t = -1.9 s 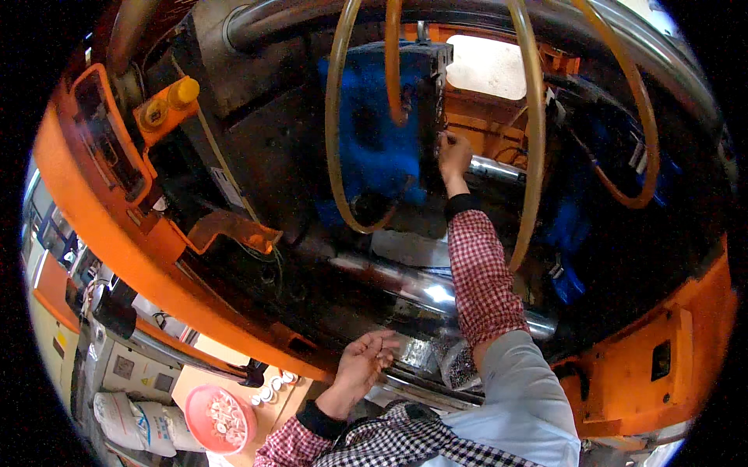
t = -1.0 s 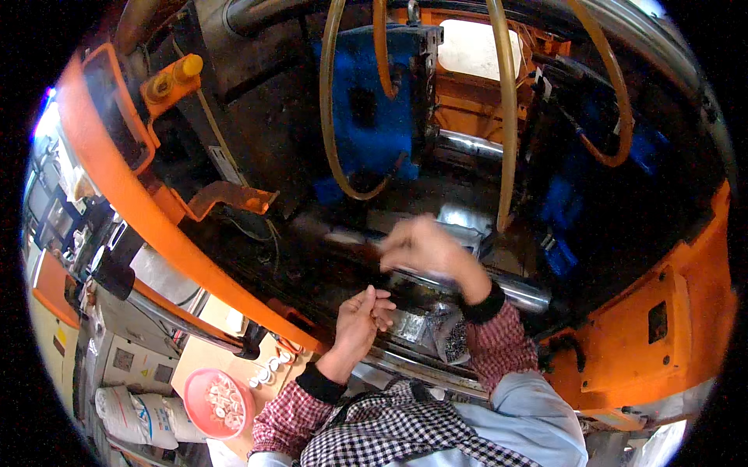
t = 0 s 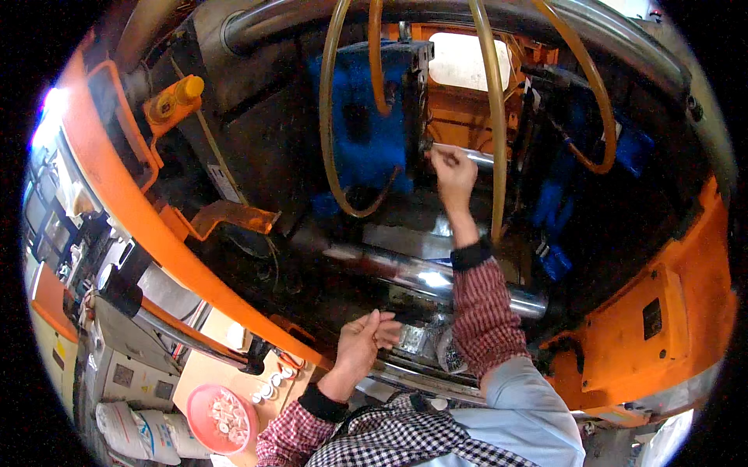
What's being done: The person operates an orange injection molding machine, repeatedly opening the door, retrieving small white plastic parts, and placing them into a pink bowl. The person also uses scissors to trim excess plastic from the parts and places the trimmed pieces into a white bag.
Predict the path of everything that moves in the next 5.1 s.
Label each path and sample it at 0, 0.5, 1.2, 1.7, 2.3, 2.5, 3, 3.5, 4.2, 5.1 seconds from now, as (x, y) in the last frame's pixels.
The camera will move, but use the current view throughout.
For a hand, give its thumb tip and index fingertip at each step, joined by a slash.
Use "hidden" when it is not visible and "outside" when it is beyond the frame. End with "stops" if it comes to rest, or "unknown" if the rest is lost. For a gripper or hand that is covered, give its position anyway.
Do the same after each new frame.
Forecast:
orange sliding machine door: (146, 239) (146, 239) (146, 239) (146, 239) (146, 239) (146, 239) (146, 239) (146, 239) (154, 249) (295, 364)
left hand: (377, 311)/(392, 315) (369, 324)/(384, 329) (367, 327)/(381, 329) (363, 311)/(373, 326) (378, 325)/(395, 334) (379, 342)/(393, 351) (376, 351)/(388, 359) (367, 360)/(372, 363) (254, 339)/(257, 345) (593, 439)/(600, 413)
right hand: (435, 155)/(437, 152) (430, 108)/(430, 99) (426, 110)/(431, 94) (388, 275)/(389, 264) (428, 231)/(426, 227) (434, 142)/(435, 137) (428, 85)/(436, 76) (424, 98)/(435, 75) (407, 237)/(405, 214) (405, 416)/(406, 411)

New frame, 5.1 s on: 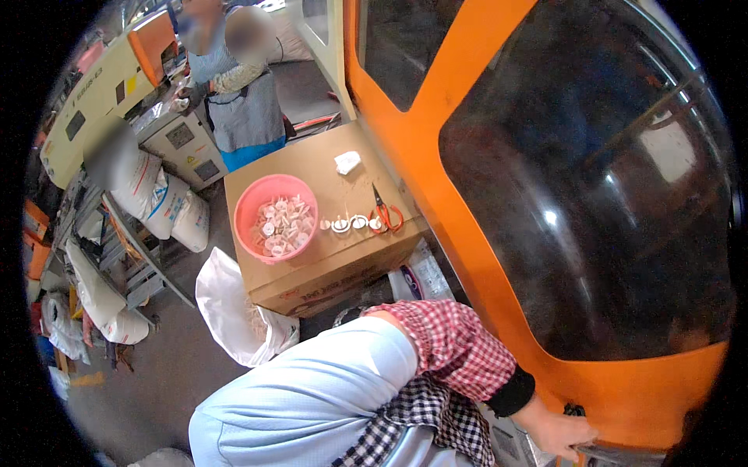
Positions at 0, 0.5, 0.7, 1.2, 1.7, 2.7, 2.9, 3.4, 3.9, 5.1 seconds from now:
orange sliding machine door: (526, 198) (491, 150) (457, 132) stops
white plastic runner with discs: (351, 223) (351, 223) (351, 223) (352, 225) (339, 182) (250, 235) (248, 238) (247, 239) (240, 232) (244, 218)
left hand: (570, 462)/(585, 445) (582, 437)/(598, 419) (524, 345)/(525, 329) (286, 327)/(292, 329) (299, 281)/(303, 281) (264, 242)/(268, 234) (263, 247)/(265, 240) (258, 249)/(264, 244) (252, 244)/(261, 242) (255, 244)/(255, 240)
right hand: (434, 337)/(437, 333) (423, 301)/(424, 297) (385, 240)/(390, 227) (359, 208)/(358, 198) (364, 179)/(362, 180) (292, 252)/(287, 237) (294, 256)/(291, 256) (290, 249)/(293, 248) (272, 242)/(265, 234) (289, 221)/(285, 205)

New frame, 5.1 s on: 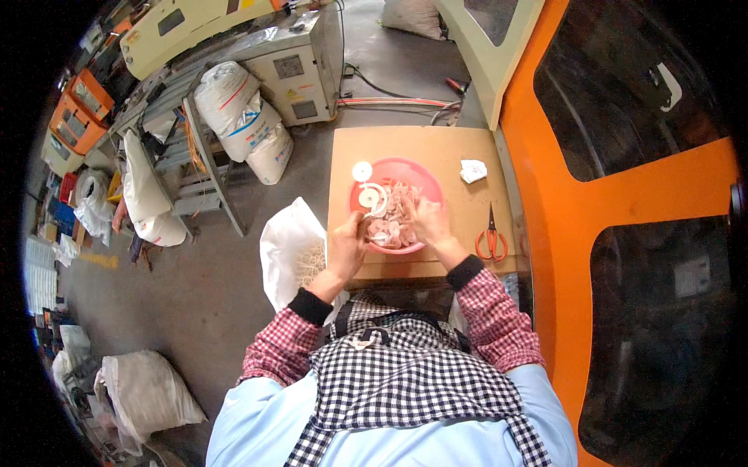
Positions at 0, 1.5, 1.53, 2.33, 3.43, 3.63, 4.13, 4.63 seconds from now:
white plastic runner with discs: (370, 195) (388, 216) (384, 213) (379, 240) (311, 275) hidden hidden hidden
left hand: (370, 226)/(372, 222) (377, 226)/(377, 220) (376, 224)/(375, 219) (373, 245)/(379, 246) (308, 276)/(305, 274) (308, 262)/(307, 252) (467, 334)/(475, 334) (483, 320)/(493, 316)
right hand: (407, 211)/(409, 193) (416, 209)/(416, 208) (414, 208)/(417, 202) (395, 252)/(386, 252) (438, 244)/(438, 241) (464, 267)/(466, 261) unknown

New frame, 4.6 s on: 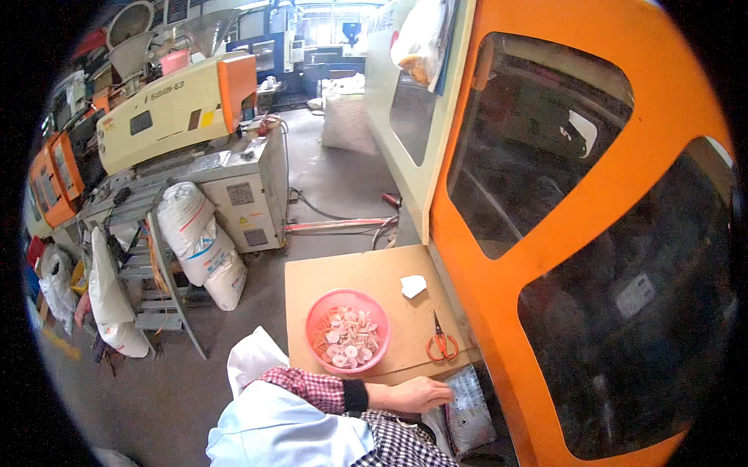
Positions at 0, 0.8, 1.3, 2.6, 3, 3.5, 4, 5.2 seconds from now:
orange sliding machine door: (590, 251) (604, 286) (554, 228) (659, 256) stops
left hand: (447, 405)/(455, 401) (553, 416)/(562, 399) (531, 339)/(530, 322) (562, 411)/(561, 423) (562, 416)/(563, 420) (559, 422)/(561, 423) (560, 415)/(560, 417) (496, 411)/(498, 415)
right hand: outside (551, 425)/(572, 413) (557, 442)/(557, 434) (564, 433)/(567, 425) (569, 432)/(572, 425) (559, 436)/(567, 427) (560, 424)/(573, 410) (668, 282)/(663, 281)

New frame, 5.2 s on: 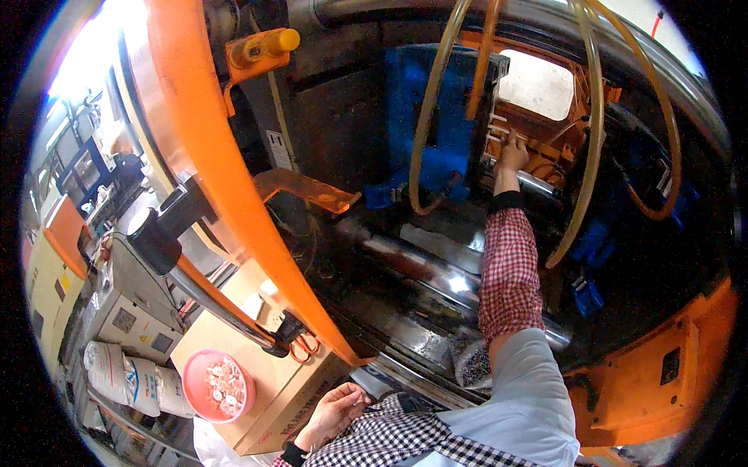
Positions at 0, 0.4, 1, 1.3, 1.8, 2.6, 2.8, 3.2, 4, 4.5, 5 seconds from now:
white plastic runner with discs: (497, 138) (510, 129) (301, 381) (261, 364) (277, 360) stops
left hand: (357, 392)/(362, 394) (351, 398)/(356, 399) (297, 421)/(302, 422) (276, 411)/(283, 414) (361, 374)/(370, 383) (397, 338)/(410, 346) (398, 337)/(410, 344) (389, 332)/(398, 339) (416, 293)/(432, 307) (408, 317)/(421, 332) (401, 319)/(414, 334)
right hand: (514, 129)/(509, 131) (528, 136)/(526, 141) (328, 389)/(330, 383) (277, 372)/(278, 364) (373, 388)/(374, 380) (490, 157)/(491, 161) (486, 155)/(489, 158) (484, 163)/(488, 157) (441, 293)/(441, 285) (496, 154)/(496, 150) (494, 135)/(503, 129)

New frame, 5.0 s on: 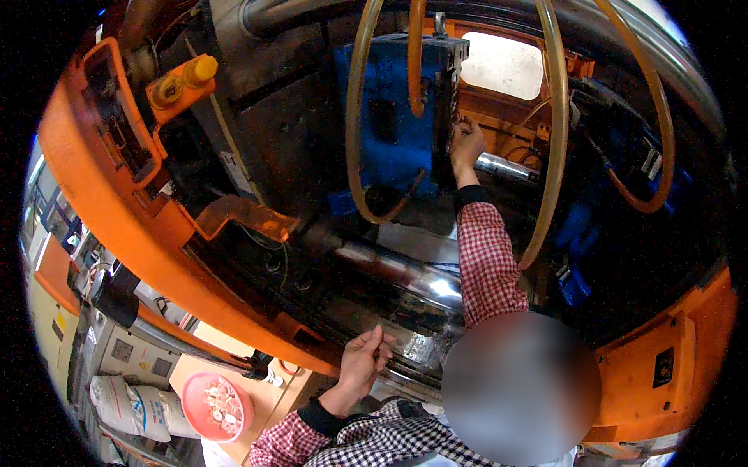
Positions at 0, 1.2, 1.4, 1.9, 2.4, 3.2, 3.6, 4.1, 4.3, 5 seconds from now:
left hand: (377, 327)/(392, 341) (380, 314)/(407, 339) (386, 318)/(404, 337) (391, 348)/(402, 338) (385, 352)/(399, 346) (379, 344)/(387, 336) (386, 327)/(398, 332) (365, 331)/(386, 331) (371, 339)/(389, 340) (369, 344)/(385, 347)
right hand: (457, 124)/(467, 117) (396, 332)/(393, 322) (399, 335)/(399, 326) (460, 153)/(459, 151) (460, 108)/(464, 98) (455, 132)/(463, 114) (396, 343)/(398, 334) (452, 190)/(450, 188) (469, 118)/(471, 112) (462, 93)/(472, 84)

